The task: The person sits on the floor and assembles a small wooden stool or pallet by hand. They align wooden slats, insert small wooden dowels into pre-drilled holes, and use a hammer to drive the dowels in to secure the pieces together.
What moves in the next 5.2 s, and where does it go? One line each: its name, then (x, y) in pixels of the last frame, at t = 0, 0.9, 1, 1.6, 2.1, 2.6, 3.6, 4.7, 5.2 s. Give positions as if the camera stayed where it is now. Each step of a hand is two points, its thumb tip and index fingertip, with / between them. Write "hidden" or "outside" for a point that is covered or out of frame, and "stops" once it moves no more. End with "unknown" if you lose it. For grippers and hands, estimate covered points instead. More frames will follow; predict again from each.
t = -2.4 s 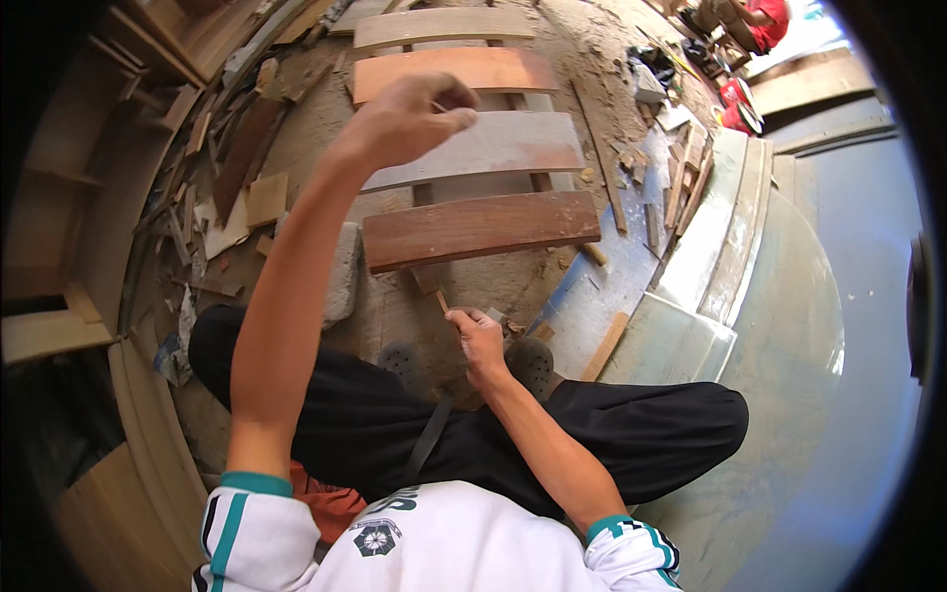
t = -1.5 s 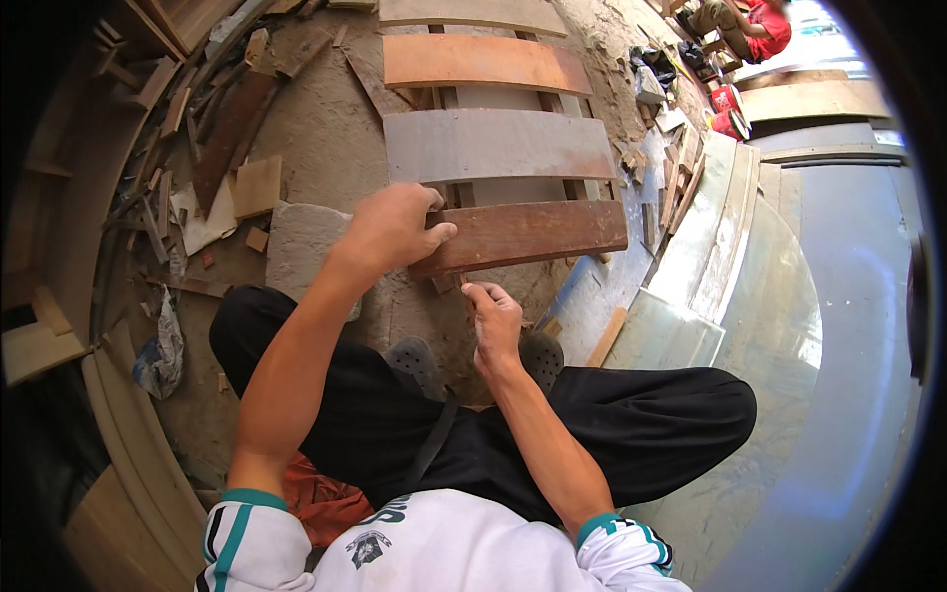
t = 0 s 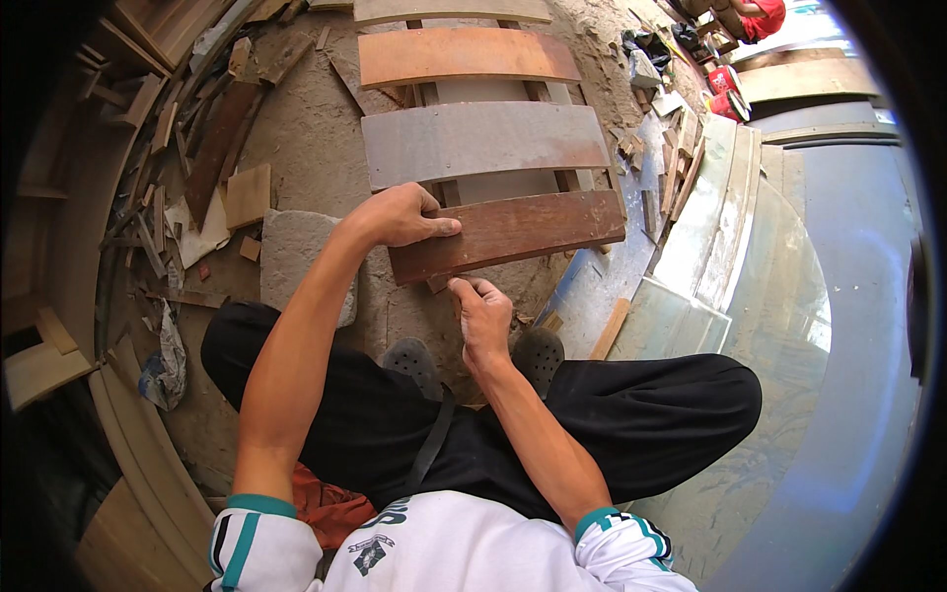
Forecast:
left hand: (460, 231)/(431, 229) (457, 231)/(425, 228) (457, 230)/(425, 228) (442, 208)/(416, 229) (381, 222)/(395, 251) (431, 230)/(440, 247) (404, 223)/(421, 226) (384, 194)/(410, 221) (425, 236)/(417, 233)

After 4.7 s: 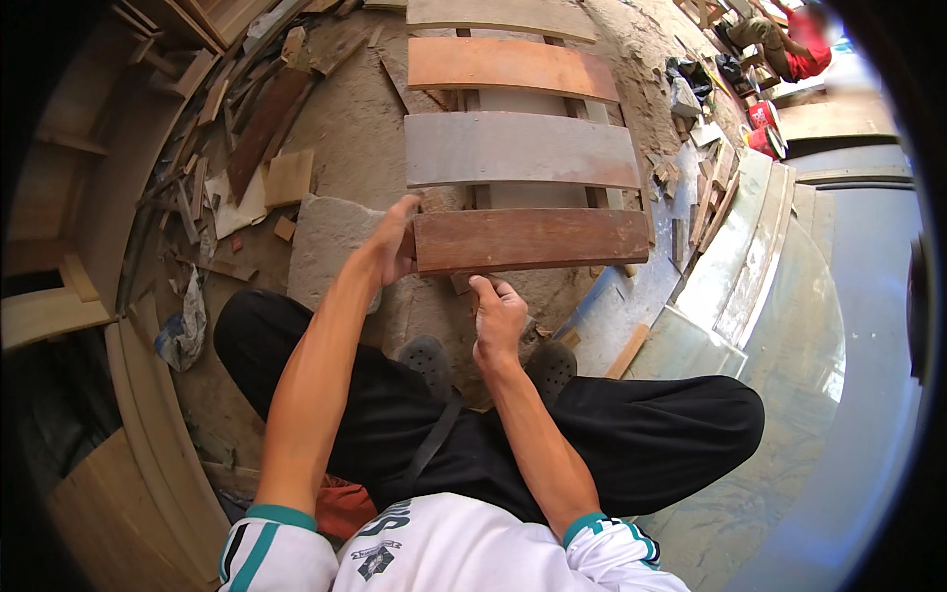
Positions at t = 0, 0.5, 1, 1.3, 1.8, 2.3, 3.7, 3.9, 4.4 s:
left hand: (422, 192)/(444, 221) (457, 236)/(450, 232) (457, 232)/(452, 230) stops

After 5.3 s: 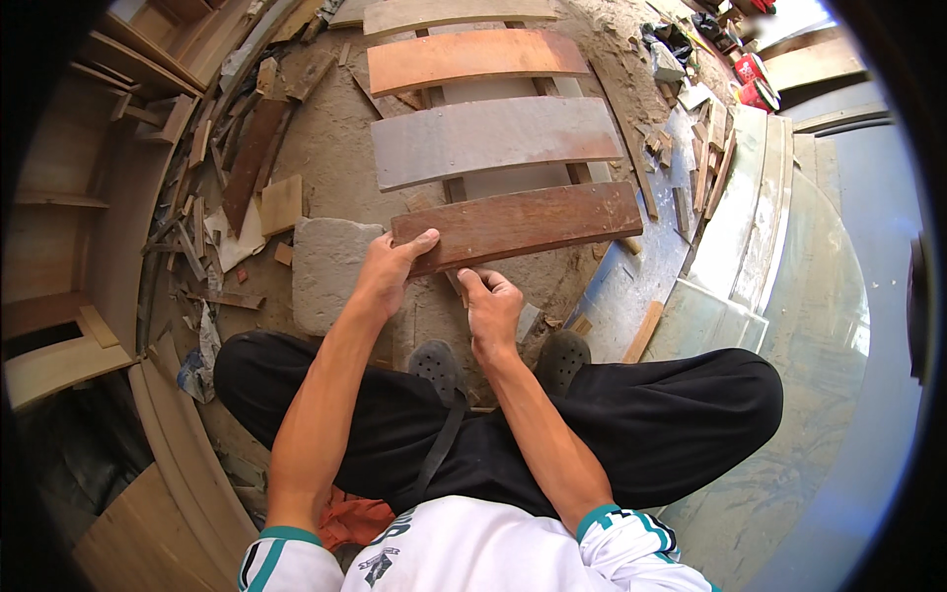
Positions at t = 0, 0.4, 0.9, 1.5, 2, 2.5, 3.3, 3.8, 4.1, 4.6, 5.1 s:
thin light wooden stick: (463, 293) (462, 295) (466, 294) (467, 296) (467, 295) (451, 289) (468, 264) (463, 259) (460, 261) (459, 272) (457, 274)
left hand: (436, 232)/(430, 229) (437, 233)/(429, 230) (437, 232)/(430, 230) (441, 236)/(426, 228) (444, 237)/(411, 218) (444, 238)/(440, 204) (446, 240)/(441, 209) (448, 238)/(443, 208) (449, 239)/(442, 208) (457, 250)/(443, 212) (457, 250)/(446, 210)
right hand: (464, 270)/(461, 275) (462, 271)/(459, 276) (465, 271)/(462, 276) (465, 270)/(461, 274) (466, 268)/(462, 271) (460, 300)/(458, 301) (473, 273)/(469, 275) (469, 270)/(464, 274) (469, 273)/(464, 278) (466, 278)/(462, 286) (466, 280)/(462, 292)

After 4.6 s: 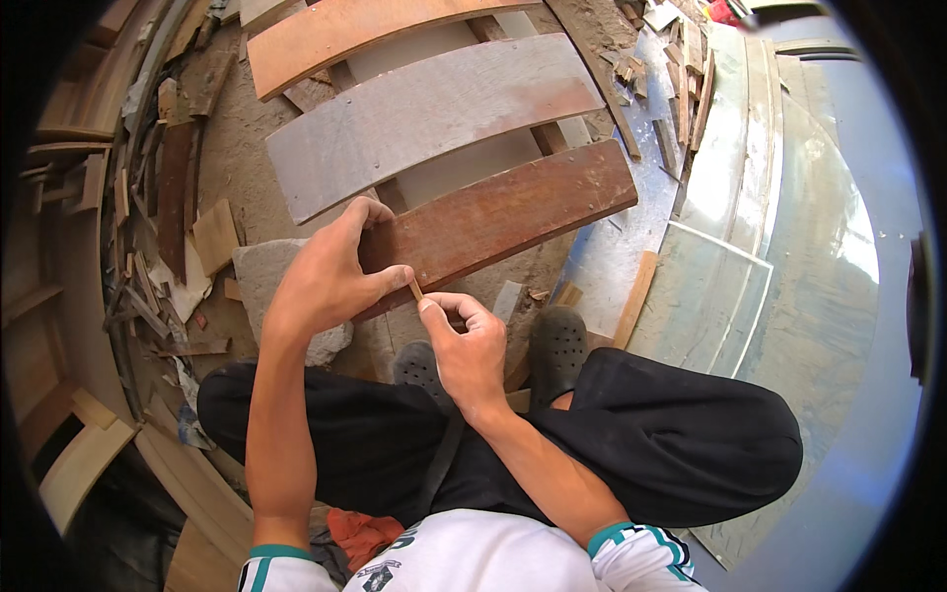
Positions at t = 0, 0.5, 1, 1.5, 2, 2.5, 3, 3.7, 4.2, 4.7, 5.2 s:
thin light wooden stick: (417, 292) (418, 285) (416, 283) (410, 281) (410, 290) (410, 294) (412, 302) hidden hidden (602, 261) (602, 261)
small metal nail: hidden hidden hidden hidden hidden hidden hidden hidden hidden (485, 321) (431, 260)
left hand: (408, 273)/(382, 223) (407, 274)/(384, 222) (408, 274)/(385, 223) (397, 264)/(384, 225) (394, 255)/(383, 218) (393, 255)/(381, 218) (394, 250)/(386, 210) (396, 254)/(386, 211) stops
right hand: (427, 301)/(425, 305) (427, 304)/(427, 312) (429, 306)/(429, 310) (431, 302)/(429, 307) (432, 298)/(431, 301) (427, 293)/(429, 296) (433, 301)/(434, 304) (611, 257)/(614, 256) (584, 223)/(595, 229) (484, 333)/(480, 320) (444, 266)/(442, 256)

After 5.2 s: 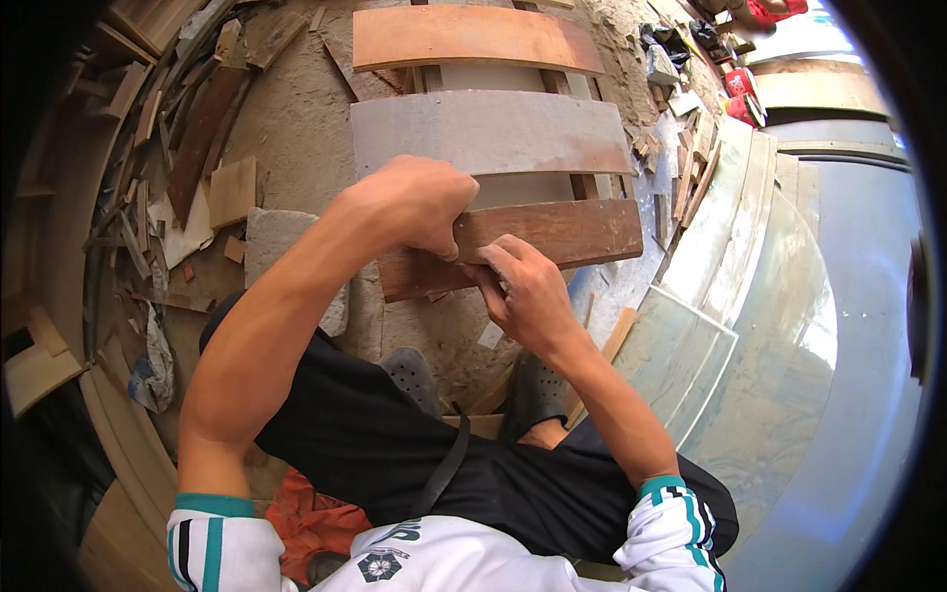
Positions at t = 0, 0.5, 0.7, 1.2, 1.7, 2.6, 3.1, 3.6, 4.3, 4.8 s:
dark reddish-brown wooden slat: (516, 241) (518, 242) (516, 242) (517, 244) (514, 245) (523, 247) (534, 243) (526, 240) (538, 240) (540, 241)
left hand: (439, 254)/(435, 216) (439, 253)/(436, 216) (441, 255)/(437, 217) (441, 254)/(437, 216) (435, 250)/(443, 209) (423, 252)/(430, 206) (445, 239)/(412, 222) (425, 223)/(408, 217) stops
right hand: (477, 272)/(480, 262) (473, 268)/(479, 261) (475, 269)/(480, 260) (480, 269)/(479, 257) (479, 264)/(478, 252) (483, 260)/(485, 251) (529, 305)/(525, 303) (539, 299)/(537, 295) (531, 293)/(534, 289) (590, 280)/(591, 280)

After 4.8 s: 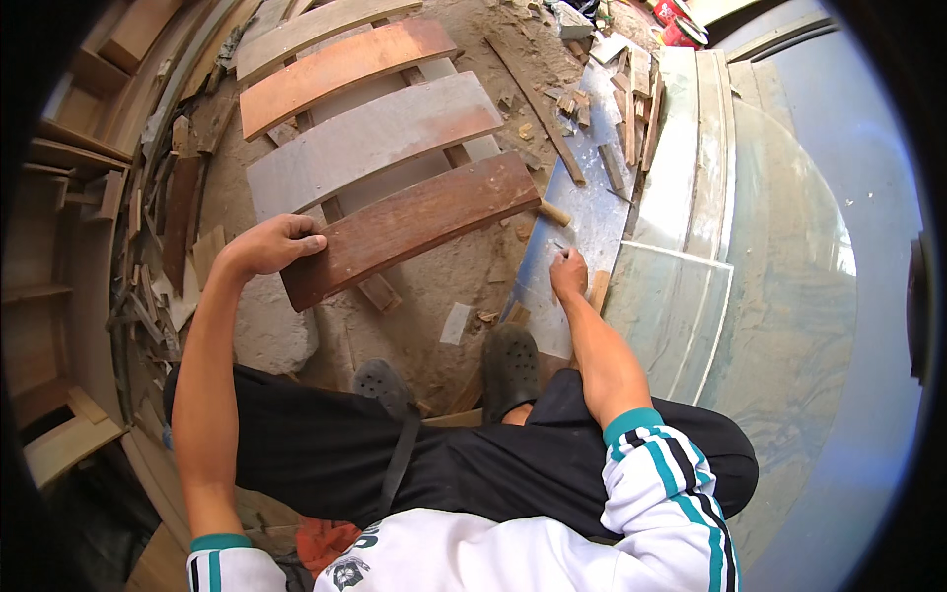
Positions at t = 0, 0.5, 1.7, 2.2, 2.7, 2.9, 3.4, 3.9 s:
dark reddish-brown wooden slat: (414, 223) (420, 222) (372, 239) (399, 229) (402, 228) (378, 235) stops
left hand: (324, 240)/(316, 246) (323, 242)/(315, 241) (271, 263)/(274, 245) (373, 287)/(363, 262) (375, 265)/(368, 246) (346, 286)/(345, 273) (300, 243)/(321, 241) (276, 251)/(319, 240)
right hand: (556, 255)/(559, 254) (540, 256)/(543, 251) (363, 248)/(335, 239) (358, 276)/(322, 229) (361, 274)/(327, 227) (361, 270)/(329, 228) (353, 256)/(321, 226) (352, 258)/(324, 228)

